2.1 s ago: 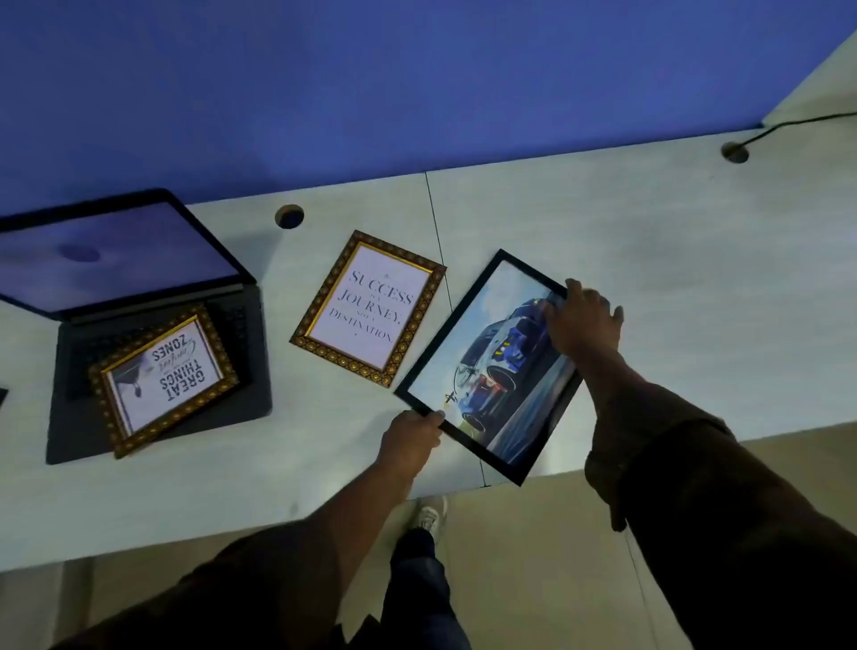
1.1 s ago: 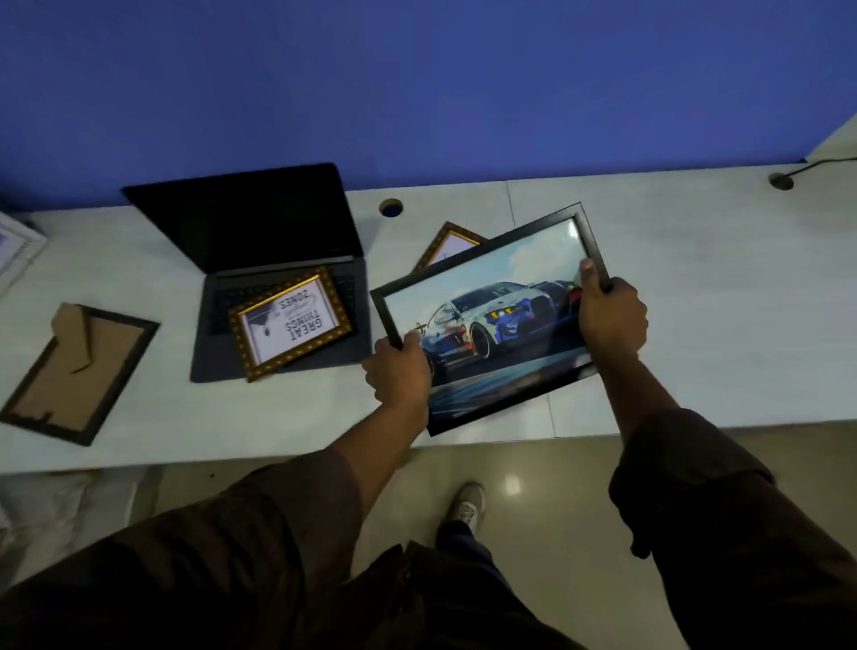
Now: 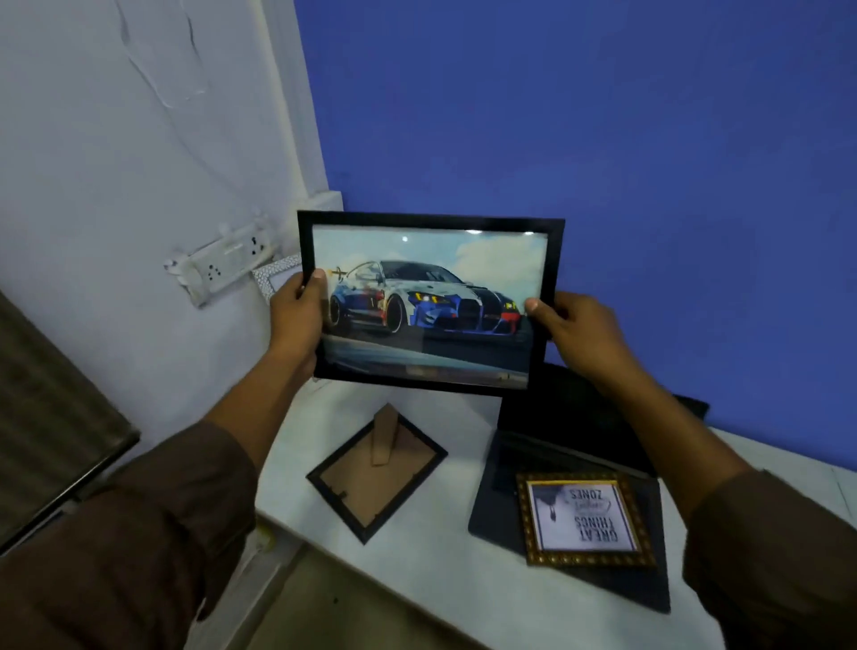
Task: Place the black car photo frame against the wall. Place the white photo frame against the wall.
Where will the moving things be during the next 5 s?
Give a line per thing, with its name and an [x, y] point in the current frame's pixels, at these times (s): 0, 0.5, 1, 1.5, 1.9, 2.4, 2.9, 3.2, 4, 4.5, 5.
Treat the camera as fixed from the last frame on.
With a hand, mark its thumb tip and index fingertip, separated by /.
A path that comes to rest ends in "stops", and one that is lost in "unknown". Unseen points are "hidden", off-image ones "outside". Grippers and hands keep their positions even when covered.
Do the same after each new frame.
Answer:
black car photo frame: [428, 303] [458, 277] [465, 319] stops
white patterned "Small Steps" photo frame: [277, 277] [277, 277] [277, 277] [277, 277] [277, 277] [277, 277] [277, 277] [337, 332] [357, 348] [426, 316] [571, 295]
left hand: [321, 273]/[334, 276] [389, 252]/[393, 269] [410, 308]/[412, 310] [412, 303]/[412, 309] [414, 301]/[411, 310] [405, 319]/[394, 325] [328, 344]/[314, 343] [301, 349]/[283, 353] [300, 328]/[300, 340] [350, 267]/[333, 243] [498, 306]/[514, 316]
right hand: [530, 298]/[544, 327] [517, 274]/[530, 280] [507, 328]/[522, 329] [506, 334]/[517, 333] [503, 324]/[524, 325] [495, 321]/[531, 308] [387, 315]/[404, 295] [354, 314]/[366, 296] [331, 265]/[329, 250] [445, 253]/[447, 247] [724, 345]/[736, 328]

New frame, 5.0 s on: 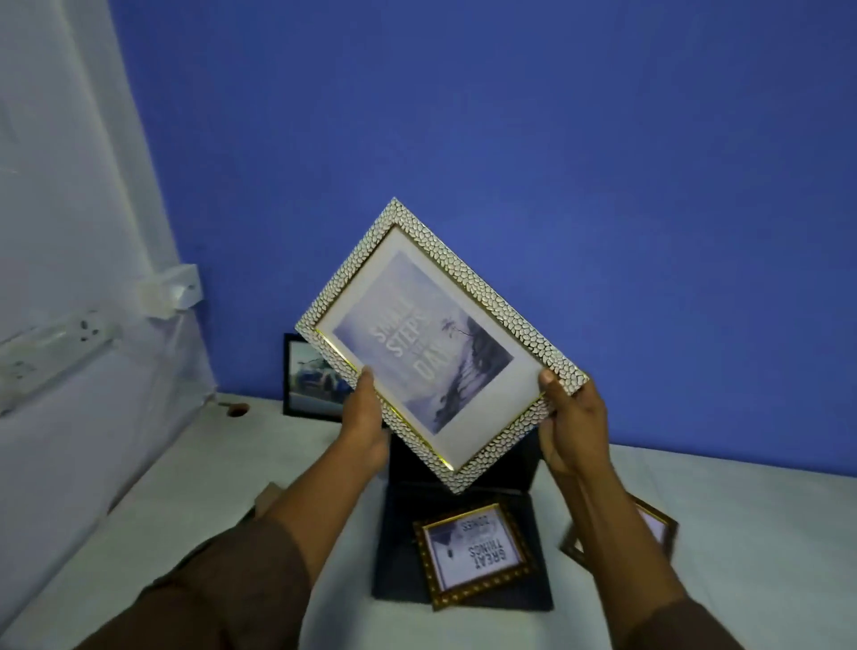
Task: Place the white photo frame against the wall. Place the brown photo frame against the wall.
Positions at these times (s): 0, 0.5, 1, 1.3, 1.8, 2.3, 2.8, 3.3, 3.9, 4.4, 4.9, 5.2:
white patterned "Small Steps" photo frame: [435, 346] [577, 381] [652, 367] [624, 385] [610, 393] stops
brown-gold "Success" photo frame: [645, 531] [645, 531] [645, 531] [645, 531] [645, 531] [645, 531] [632, 534] [643, 529] [419, 472] [206, 454] [184, 422] [182, 414]
left hand: [373, 367]/[389, 373] [514, 364]/[517, 375] [616, 346]/[606, 351] [591, 372]/[586, 383] [580, 380]/[572, 387] [580, 415]/[559, 420] [597, 513]/[571, 513] [593, 516]/[594, 515] [360, 471]/[358, 476] [134, 481]/[134, 486] [131, 454]/[136, 462] [139, 444]/[145, 447]
right hand: [541, 375]/[547, 361] [695, 465]/[700, 449] [718, 404]/[717, 397] [678, 411]/[677, 409] [654, 417]/[652, 415] [658, 446]/[666, 434] [653, 533]/[671, 522] [672, 521]/[678, 525] [459, 431]/[459, 439] [245, 408]/[247, 413] [217, 387]/[221, 394] [215, 380]/[223, 394]

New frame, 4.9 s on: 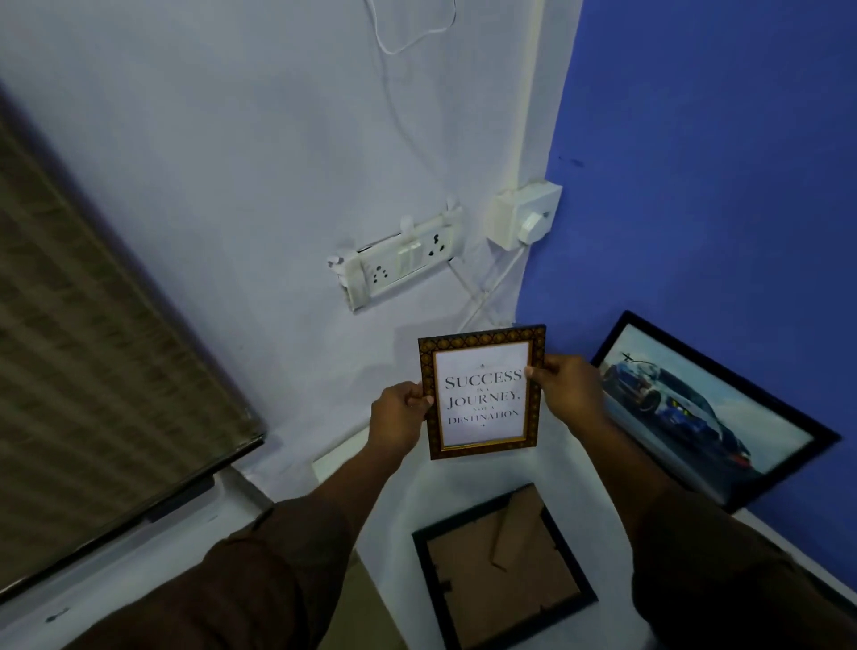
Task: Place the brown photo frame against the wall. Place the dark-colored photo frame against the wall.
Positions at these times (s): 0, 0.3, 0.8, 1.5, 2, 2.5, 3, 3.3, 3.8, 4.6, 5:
brown-gold "Success" photo frame: [482, 391] [480, 365] [469, 352] stops
dark "Stay Focused" photo frame: [503, 568] [503, 568] [503, 568] [503, 568] [499, 574] [492, 573] [511, 543] [615, 543] outside outside outside
left hand: [427, 399]/[427, 409] [435, 375]/[439, 381] [430, 365]/[430, 369] [450, 422]/[433, 418] [464, 549]/[447, 522] [448, 591]/[421, 583] [460, 533]/[463, 529] [600, 572]/[600, 567] outside outside outside
right hand: [529, 366]/[528, 373] [523, 339]/[524, 357] [512, 334]/[516, 350] [512, 413]/[527, 402] [549, 560]/[567, 537] [563, 602]/[587, 583] [589, 623]/[582, 632] outside unknown

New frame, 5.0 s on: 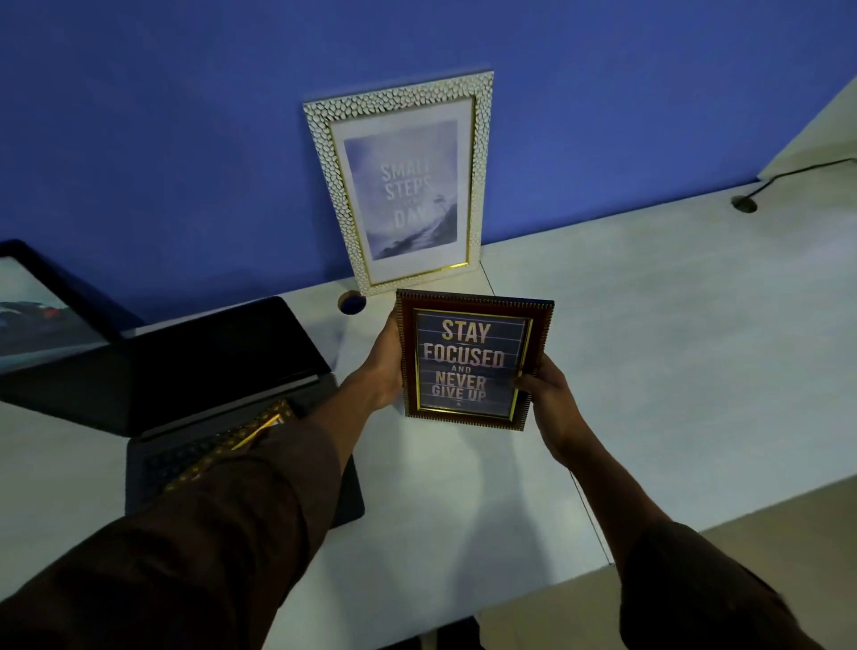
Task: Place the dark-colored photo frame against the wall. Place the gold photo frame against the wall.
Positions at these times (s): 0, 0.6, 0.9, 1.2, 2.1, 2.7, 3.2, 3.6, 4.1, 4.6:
dark "Stay Focused" photo frame: [470, 360] [471, 351] [473, 345] [487, 333] [487, 333] [487, 333] [487, 333] [487, 333] hidden hidden
gold "Great Things" photo frame: [238, 446] [238, 446] [238, 446] [238, 446] [251, 485] [116, 607] outside outside outside outside
left hand: [409, 303]/[448, 328] [405, 308]/[445, 321] [394, 323]/[417, 333] [380, 370]/[383, 373] [218, 538]/[215, 526] [16, 586]/[2, 534] outside outside outside outside
right hand: [520, 380]/[504, 353] [506, 373]/[512, 341] [507, 388]/[533, 356] [505, 442]/[542, 413] [301, 485]/[315, 467] [113, 547]/[104, 541] outside outside outside outside

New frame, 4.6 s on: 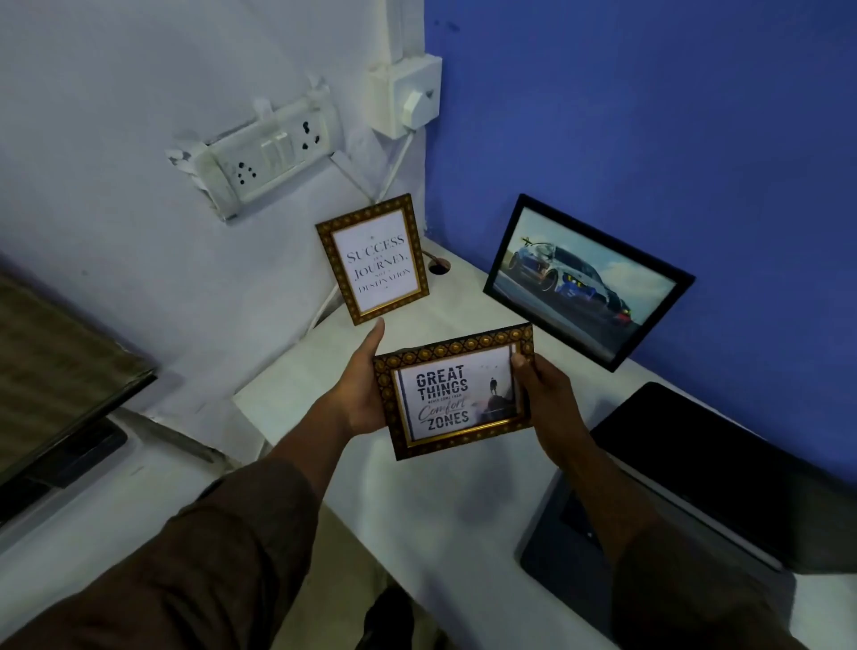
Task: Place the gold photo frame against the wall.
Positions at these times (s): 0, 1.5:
left hand: [391, 322]/[436, 361] [367, 351]/[410, 370]
right hand: [517, 355]/[498, 366] [485, 383]/[476, 376]

